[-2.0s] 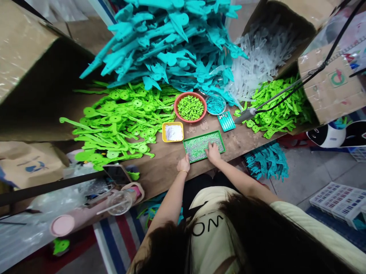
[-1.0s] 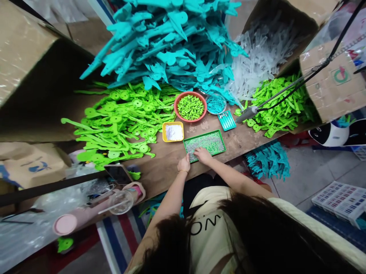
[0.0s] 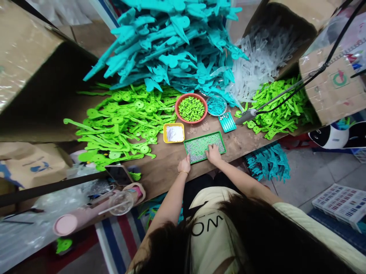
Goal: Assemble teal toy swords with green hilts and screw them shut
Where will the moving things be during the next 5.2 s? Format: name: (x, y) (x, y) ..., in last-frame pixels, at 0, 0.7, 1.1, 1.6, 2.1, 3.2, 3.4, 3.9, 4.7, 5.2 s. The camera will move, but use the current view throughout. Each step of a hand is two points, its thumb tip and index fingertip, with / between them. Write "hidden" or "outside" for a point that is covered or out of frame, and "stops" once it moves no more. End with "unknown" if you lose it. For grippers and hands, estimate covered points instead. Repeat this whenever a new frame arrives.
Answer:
left hand: (191, 159)/(187, 159) (191, 158)/(189, 160) (191, 158)/(190, 163) (190, 157)/(190, 162) (190, 154)/(186, 154) (192, 155)/(190, 154) (192, 154)/(190, 153) (192, 154)/(190, 153) (192, 153)/(190, 152) (191, 150)/(188, 149)
right hand: (206, 151)/(208, 145) (206, 151)/(208, 145) (197, 157)/(198, 154) (192, 156)/(192, 150) (220, 145)/(221, 141) (223, 145)/(224, 142) (219, 143)/(219, 140) (198, 160)/(191, 155) (216, 150)/(217, 141) (223, 146)/(220, 139)

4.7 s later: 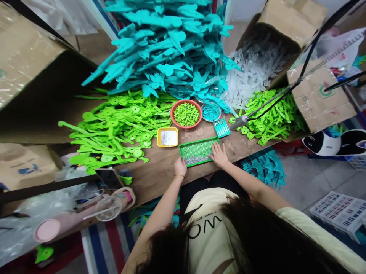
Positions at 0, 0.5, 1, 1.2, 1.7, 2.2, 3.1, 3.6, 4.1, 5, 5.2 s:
green rectangular screw tray: (200, 151) (199, 152) (206, 161) (207, 161) (201, 146) (201, 139) (201, 139) (205, 134) stops
pile of long lime green plastic parts: (118, 128) (118, 128) (118, 128) (118, 128) (118, 128) (118, 128) (113, 122) (100, 113) (103, 119) (72, 136) (205, 175)
right hand: (210, 156)/(212, 146) (216, 152)/(214, 144) (215, 155)/(212, 155) (218, 156)/(218, 156) (212, 154)/(214, 151) (209, 149)/(210, 146) (187, 137)/(185, 134) (119, 107)/(120, 100) (140, 116)/(135, 108) (196, 151)/(193, 148) (201, 166)/(198, 165)

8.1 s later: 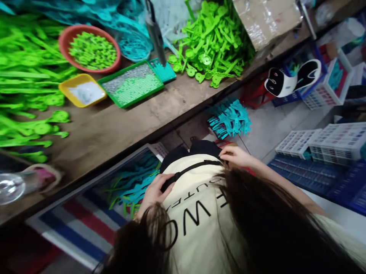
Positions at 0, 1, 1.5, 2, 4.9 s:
clear plastic cup with straw and pink holder: (20, 183) hidden hidden hidden outside
left hand: (174, 182)/(175, 176) (210, 156)/(210, 154) (212, 155)/(214, 153) (214, 155)/(214, 153) unknown
right hand: (220, 156)/(218, 156) (211, 160)/(208, 153) (212, 160)/(209, 152) (215, 159)/(212, 155) unknown

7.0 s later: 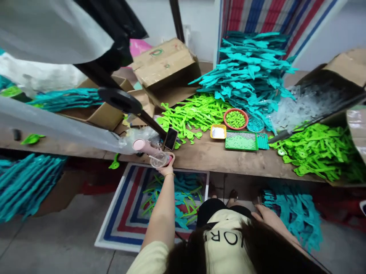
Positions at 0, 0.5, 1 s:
right hand: (254, 211)/(254, 208) (260, 213)/(263, 214) (269, 226)/(270, 223)

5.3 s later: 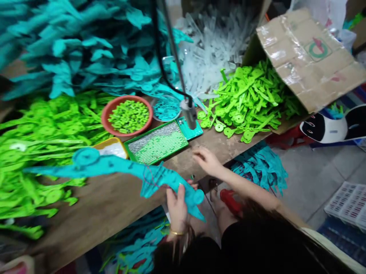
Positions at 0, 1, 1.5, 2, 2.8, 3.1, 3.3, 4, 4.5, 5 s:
teal toy sword half with wires: (134, 172) (125, 125) (127, 128) (125, 126) (80, 126) (92, 126) (92, 134) (107, 138) (109, 136) (78, 161)
left hand: (184, 185)/(182, 184) (147, 142)/(157, 143) (147, 142)/(156, 146) (146, 142)/(156, 146) (119, 151)/(137, 153) (131, 150)/(141, 150) (139, 152)/(141, 152) (135, 155)/(146, 155) (136, 155)/(148, 156) (112, 176)/(129, 175)
right hand: (192, 158)/(189, 154) (156, 149)/(157, 148) (182, 126)/(180, 126) (153, 149)/(153, 148) (144, 162)/(137, 160) (146, 154)/(140, 152) (175, 130)/(173, 127) (149, 158)/(149, 158) (142, 161)/(147, 160) (165, 137)/(166, 138)

